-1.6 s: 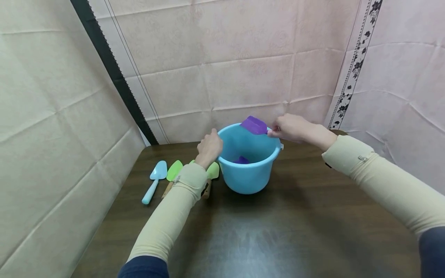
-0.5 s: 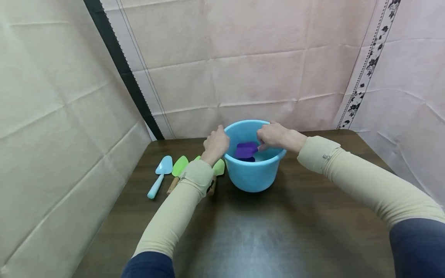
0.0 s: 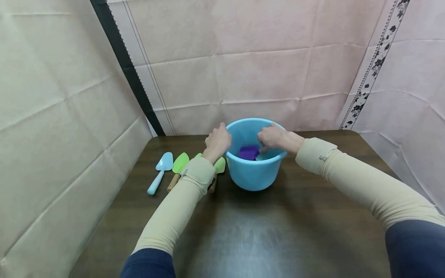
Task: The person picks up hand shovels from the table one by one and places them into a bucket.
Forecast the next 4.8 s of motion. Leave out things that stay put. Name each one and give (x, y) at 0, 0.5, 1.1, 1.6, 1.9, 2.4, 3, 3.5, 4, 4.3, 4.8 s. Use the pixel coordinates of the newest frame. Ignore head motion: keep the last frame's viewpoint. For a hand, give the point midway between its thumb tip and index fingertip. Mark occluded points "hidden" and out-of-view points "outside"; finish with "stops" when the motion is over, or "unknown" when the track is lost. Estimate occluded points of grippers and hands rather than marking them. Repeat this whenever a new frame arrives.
left hand: (224, 131) (224, 131) (224, 131) (217, 129) (210, 142) (213, 174) (213, 178) (212, 177) stops
right hand: (262, 151) (262, 152) (265, 120) (271, 125) stops

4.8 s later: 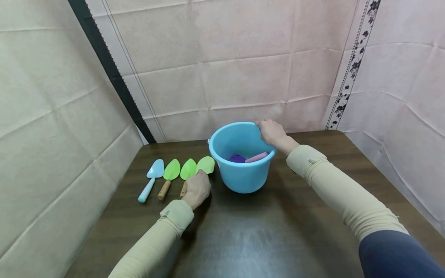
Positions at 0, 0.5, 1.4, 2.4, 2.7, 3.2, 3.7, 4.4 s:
pale green shovel with wooden handle: (203, 171) (202, 169) (201, 167) (198, 162) (198, 161) (197, 159) (196, 156) (195, 152)
left hand: (201, 179) (201, 177) (200, 174) (197, 170) (196, 169) (196, 167) (194, 164) (194, 160)

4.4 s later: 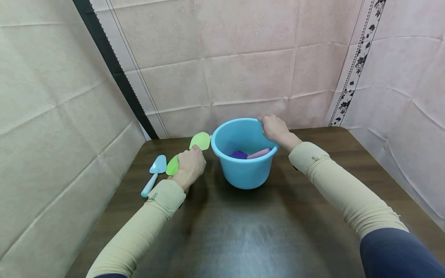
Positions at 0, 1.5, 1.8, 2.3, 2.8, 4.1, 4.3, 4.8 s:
pale green shovel with wooden handle: (197, 148) (198, 137) (198, 133) (204, 129) (218, 130) (237, 136) (239, 137) (243, 141)
left hand: (196, 156) (196, 145) (196, 141) (202, 138) (215, 138) (234, 143) (237, 145) (238, 149)

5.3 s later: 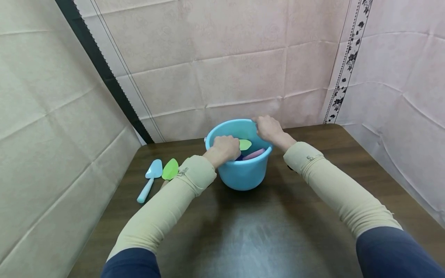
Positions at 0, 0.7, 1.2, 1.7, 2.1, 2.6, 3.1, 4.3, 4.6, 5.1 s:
pale green shovel with wooden handle: (241, 145) (241, 149) (242, 153) (243, 154) (244, 154) (237, 157) stops
bright green shovel with wooden handle: (185, 166) (185, 166) (185, 166) (185, 166) (185, 166) (185, 166) (185, 166) (188, 174) stops
left hand: (234, 150) (234, 154) (235, 157) (236, 160) (236, 161) (232, 138) (196, 131) (186, 185) stops

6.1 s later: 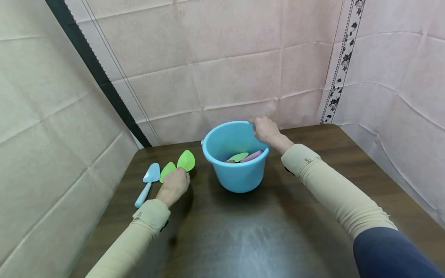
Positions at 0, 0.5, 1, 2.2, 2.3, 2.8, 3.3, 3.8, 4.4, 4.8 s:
bright green shovel with wooden handle: (184, 168) (184, 166) (184, 163) (183, 158) (183, 156) (184, 148) (184, 142) (192, 137) (206, 134) (216, 135)
left hand: (183, 178) (184, 175) (183, 173) (183, 168) (183, 166) (183, 158) (183, 153) (190, 148) (203, 144) (211, 146)

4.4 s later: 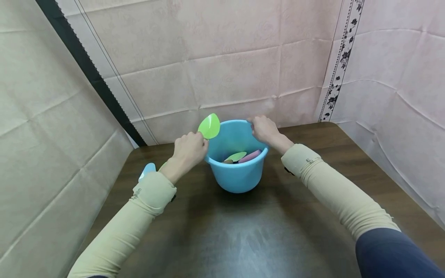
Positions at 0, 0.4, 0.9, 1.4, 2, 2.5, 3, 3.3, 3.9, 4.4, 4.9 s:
bright green shovel with wooden handle: (204, 134) (214, 135) (225, 139) (230, 145) (231, 150) (231, 153) (233, 154) stops
left hand: (200, 144) (209, 146) (218, 147) (224, 150) (223, 154) (225, 156) (227, 156) (227, 148) (174, 141) (159, 179) (160, 191)

